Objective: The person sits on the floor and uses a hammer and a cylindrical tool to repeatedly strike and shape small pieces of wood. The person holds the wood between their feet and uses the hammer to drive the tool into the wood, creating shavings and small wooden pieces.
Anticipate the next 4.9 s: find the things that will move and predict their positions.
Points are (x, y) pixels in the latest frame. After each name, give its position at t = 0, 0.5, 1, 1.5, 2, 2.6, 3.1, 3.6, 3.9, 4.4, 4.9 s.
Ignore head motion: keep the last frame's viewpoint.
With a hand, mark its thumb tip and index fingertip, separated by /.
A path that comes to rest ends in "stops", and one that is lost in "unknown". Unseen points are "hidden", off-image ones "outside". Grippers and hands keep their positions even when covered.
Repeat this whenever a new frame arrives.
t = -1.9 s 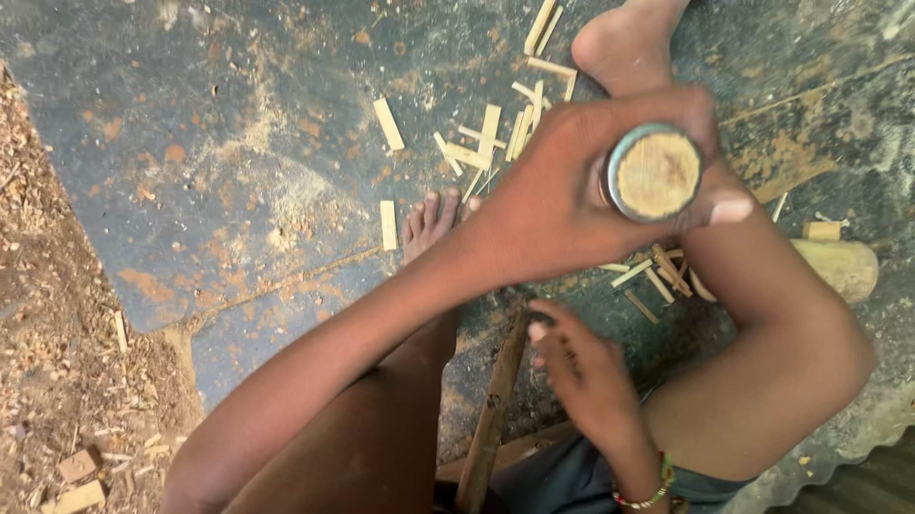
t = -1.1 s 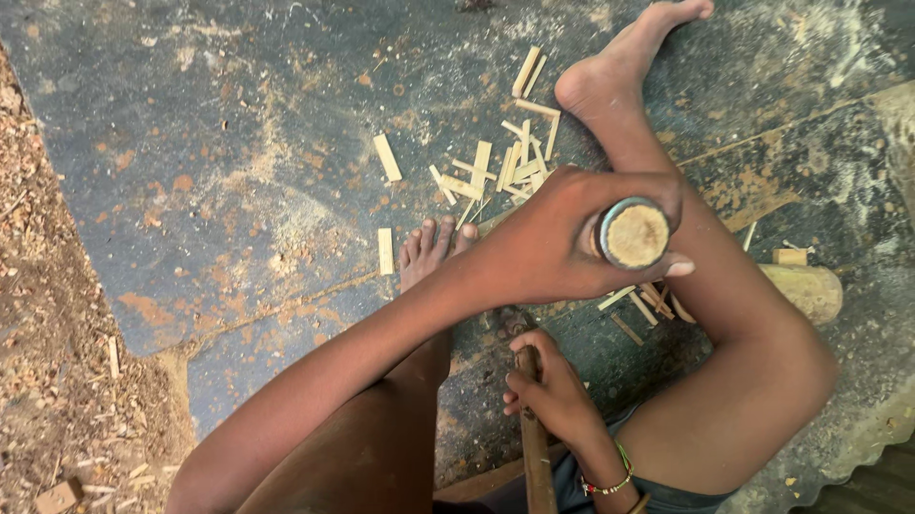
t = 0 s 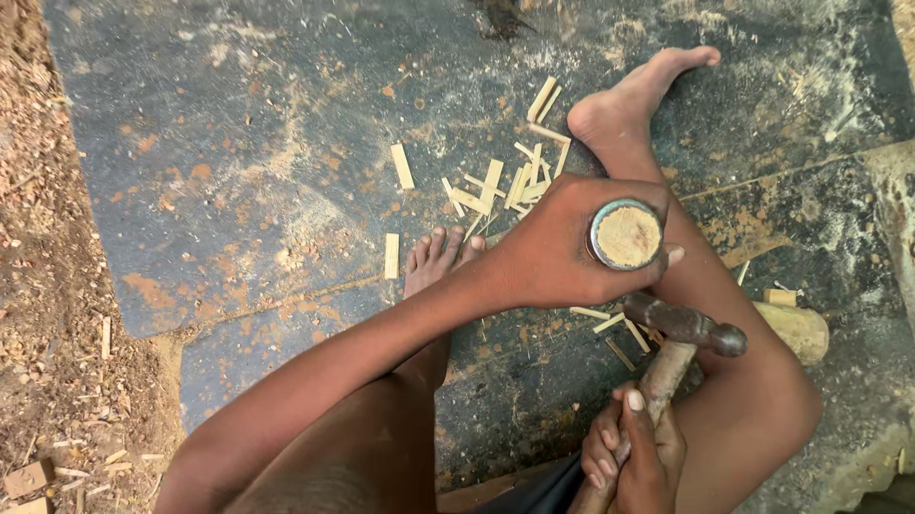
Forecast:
wood-handled chisel with metal ring: (625, 236) (634, 237) (644, 246) (655, 266) (644, 236) (612, 226) (626, 270) (625, 260) (643, 265) (653, 270) (663, 258)
ball-peen hammer with wooden handle: (661, 383) (630, 370) (624, 373) (738, 367) (811, 356) outside (620, 380) (600, 376) (595, 376) (586, 374) (593, 371)
left hand: (668, 263)/(652, 242) (671, 262)/(649, 242) (671, 272)/(663, 246) (663, 306)/(671, 273) (654, 270)/(673, 237) (644, 259)/(630, 236) (662, 299)/(636, 277) (657, 288)/(629, 266) (659, 296)/(682, 238) (651, 304)/(683, 265) (669, 292)/(695, 236)
right hand: (635, 394)/(619, 392) (608, 384)/(591, 385) (605, 386)/(589, 385) (706, 390)/(689, 361) (769, 417)/(752, 388) (827, 409)/(763, 469) (604, 394)/(592, 388) (582, 385)/(577, 379) (577, 376)/(573, 371) stops

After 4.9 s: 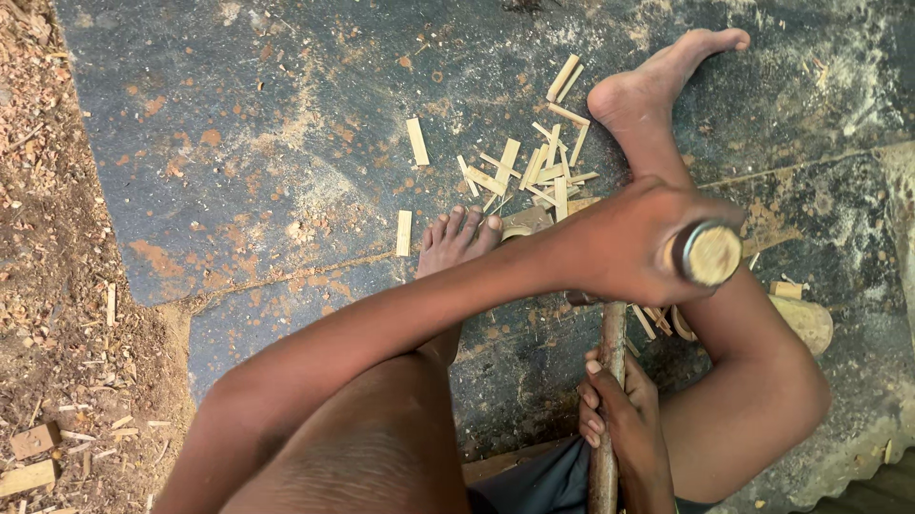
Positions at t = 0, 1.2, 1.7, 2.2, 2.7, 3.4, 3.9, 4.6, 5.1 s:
wood-handled chisel with metal ring: (706, 253) (712, 198) (683, 229) (682, 234) (664, 228) (666, 229) (604, 178) (616, 169) (652, 176)
ball-peen hammer with wooden handle: (610, 364) (880, 340) (888, 360) (856, 342) (780, 320) (880, 360) (664, 360) (603, 372) (732, 360)
left hand: (710, 288)/(743, 233) (710, 251)/(718, 216) (703, 255)/(721, 207) (688, 262)/(711, 226) (682, 269)/(717, 223) (669, 262)/(688, 224) (657, 198)/(620, 192) (659, 177)/(627, 165) (682, 212)/(677, 171)
right hand: (592, 367)/(587, 360) (805, 400)/(815, 346) (776, 385)/(777, 342) (771, 421)/(742, 369) (714, 394)/(700, 337) (764, 377)/(747, 315) (641, 394)/(635, 365) (588, 381)/(581, 364) (650, 392)/(643, 369)

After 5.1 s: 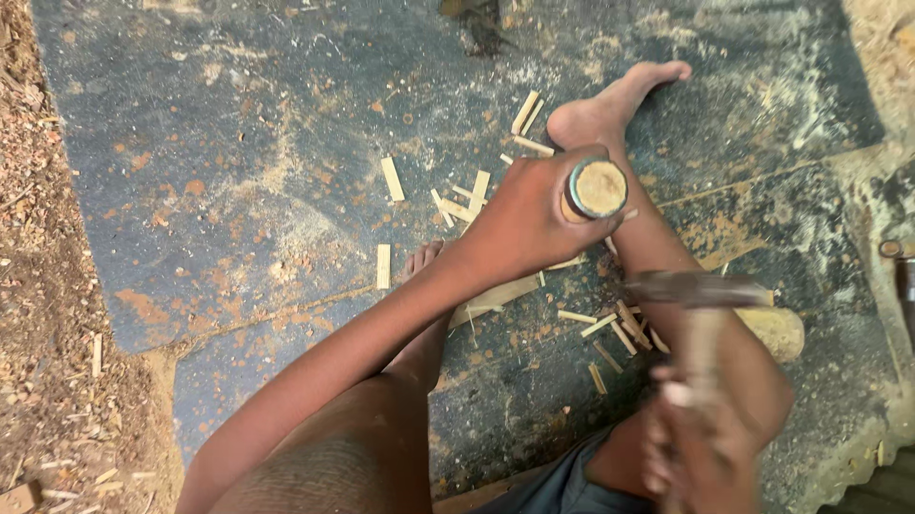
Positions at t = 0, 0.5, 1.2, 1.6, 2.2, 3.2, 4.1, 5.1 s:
wood-handled chisel with metal ring: (595, 190) (581, 220) (567, 193) (569, 192) (568, 185) (561, 216) (514, 213) (533, 244)
ball-peen hammer with wooden handle: (699, 354) (670, 301) (612, 373) (599, 366) (685, 340) (695, 271) (544, 376) (565, 396)
left hand: (625, 219)/(616, 183) (615, 240)/(611, 208) (605, 214)/(591, 177) (605, 215)/(583, 180) (602, 206)/(579, 175) (619, 244)/(612, 200) (587, 236)/(543, 221) (602, 262)/(564, 250)
right hand: (628, 393)/(620, 372) (686, 373)/(676, 344) (586, 413)/(584, 396) (583, 412)/(583, 388) (659, 397)/(660, 374) (671, 354)/(668, 334) (537, 403)/(546, 355) (497, 289)/(505, 267)

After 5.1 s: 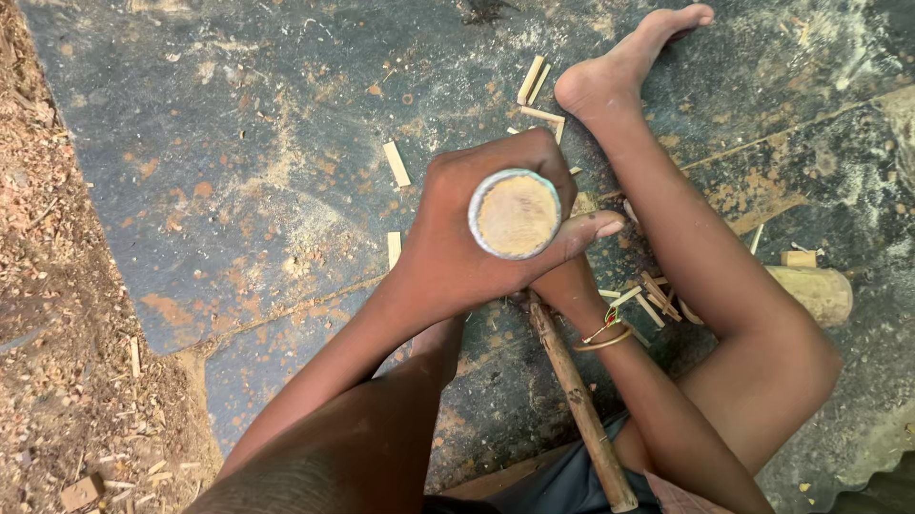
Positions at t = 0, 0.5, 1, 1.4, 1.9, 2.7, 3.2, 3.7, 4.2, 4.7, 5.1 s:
wood-handled chisel with metal ring: (515, 214) (551, 214) (558, 209) (558, 214) (560, 220) (524, 142) (464, 189) (458, 215) (506, 221) (516, 202) (518, 195)
ball-peen hammer with wooden handle: (568, 374) (568, 374) (552, 373) (551, 374) (600, 345) (773, 312) (555, 365) (535, 366) stops
left hand: (593, 227)/(550, 217) (614, 229)/(571, 218) (618, 219)/(585, 213) (616, 227)/(596, 208) (618, 234)/(610, 199) (586, 161)/(565, 155) (560, 166)/(519, 181) (545, 191)/(502, 208) (579, 219)/(530, 226) (577, 208)/(546, 196) (574, 202)/(537, 201)
right hand: (505, 258)/(511, 235) (540, 298)/(552, 284) (528, 380)/(562, 322) (531, 375)/(560, 327) (591, 174)/(620, 153) (725, 370)/(679, 343) (557, 363)/(555, 336) (499, 236)/(507, 228) (494, 255)/(497, 231) (522, 262)/(535, 241) (525, 344)/(541, 303)

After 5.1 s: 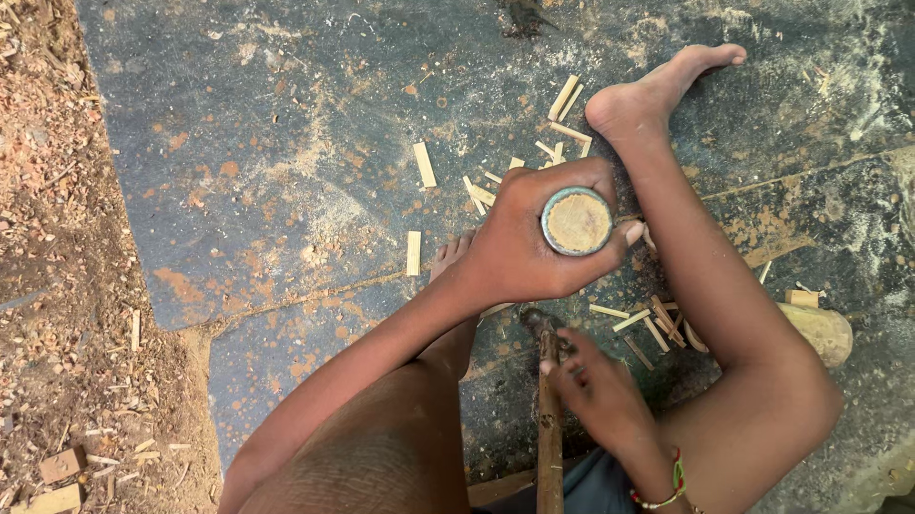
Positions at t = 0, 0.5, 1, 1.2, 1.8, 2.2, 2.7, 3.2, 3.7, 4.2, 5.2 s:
wood-handled chisel with metal ring: (576, 221) (576, 225) (532, 112) (594, 295) (610, 202) (534, 216) (415, 209) (427, 255) (417, 229) (403, 267) (408, 287)
ball-peen hammer with wooden handle: (549, 395) (548, 399) (616, 380) (684, 368) (797, 444) (745, 334) (551, 390) (561, 422) stops
small pale wood strip: hidden hidden hidden hidden hidden (516, 284) (516, 284) (532, 272) (523, 262) (517, 274) (540, 287)
left hand: (630, 235)/(594, 229) (629, 240)/(587, 233) (590, 109)/(560, 124) (630, 314)/(593, 290) (634, 238)/(629, 209) (571, 229)/(561, 206) (511, 198)/(470, 224) (480, 212)/(438, 236) (468, 193)/(428, 226) (450, 213)/(412, 250) (467, 188)/(434, 209)
right hand: (544, 367)/(562, 329) (523, 388)/(550, 338) (602, 367)/(621, 317) (663, 390)/(662, 342) (675, 379)/(688, 330) (643, 380)/(658, 326) (550, 391)/(556, 358) (527, 278)/(532, 253) (522, 295)/(521, 251) (507, 284)/(536, 277) (527, 301)/(526, 282)

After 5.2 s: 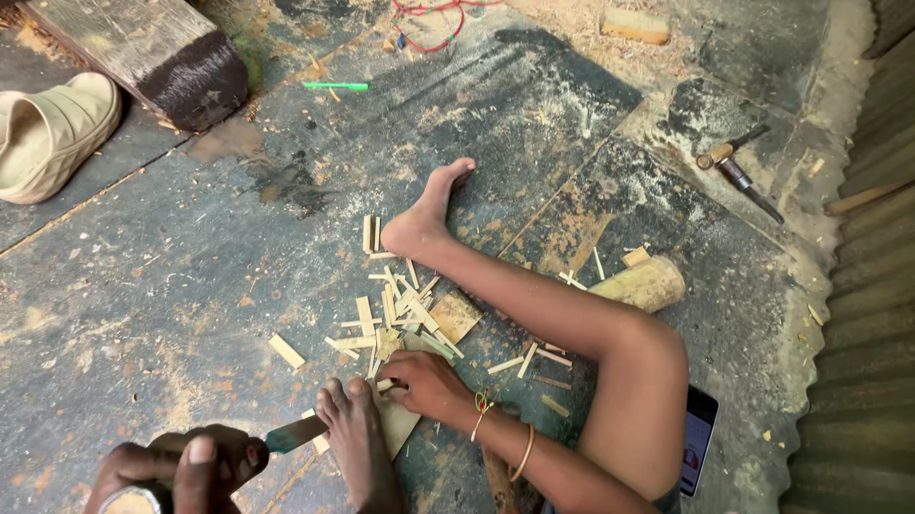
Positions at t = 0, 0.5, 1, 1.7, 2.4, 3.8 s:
wood-handled chisel with metal ring: (200, 474) (191, 454) (187, 442) (373, 316) (381, 331) (378, 301)
ball-peen hammer with wooden handle: (499, 478) (499, 478) (499, 478) (499, 478) (499, 478) (607, 293)
small pale wood strip: (386, 384) (375, 381) (371, 366) hidden hidden (368, 416)
left hand: (214, 366)/(195, 398) (224, 404)/(211, 440) (236, 383)/(223, 416) (411, 321)/(389, 327) (415, 332)/(394, 328) (401, 321)/(395, 295)
right hand: (395, 400)/(385, 384) (385, 390)/(375, 376) (383, 374)/(373, 362) (405, 380)/(402, 355) (416, 386)/(415, 362) (576, 324)/(558, 297)

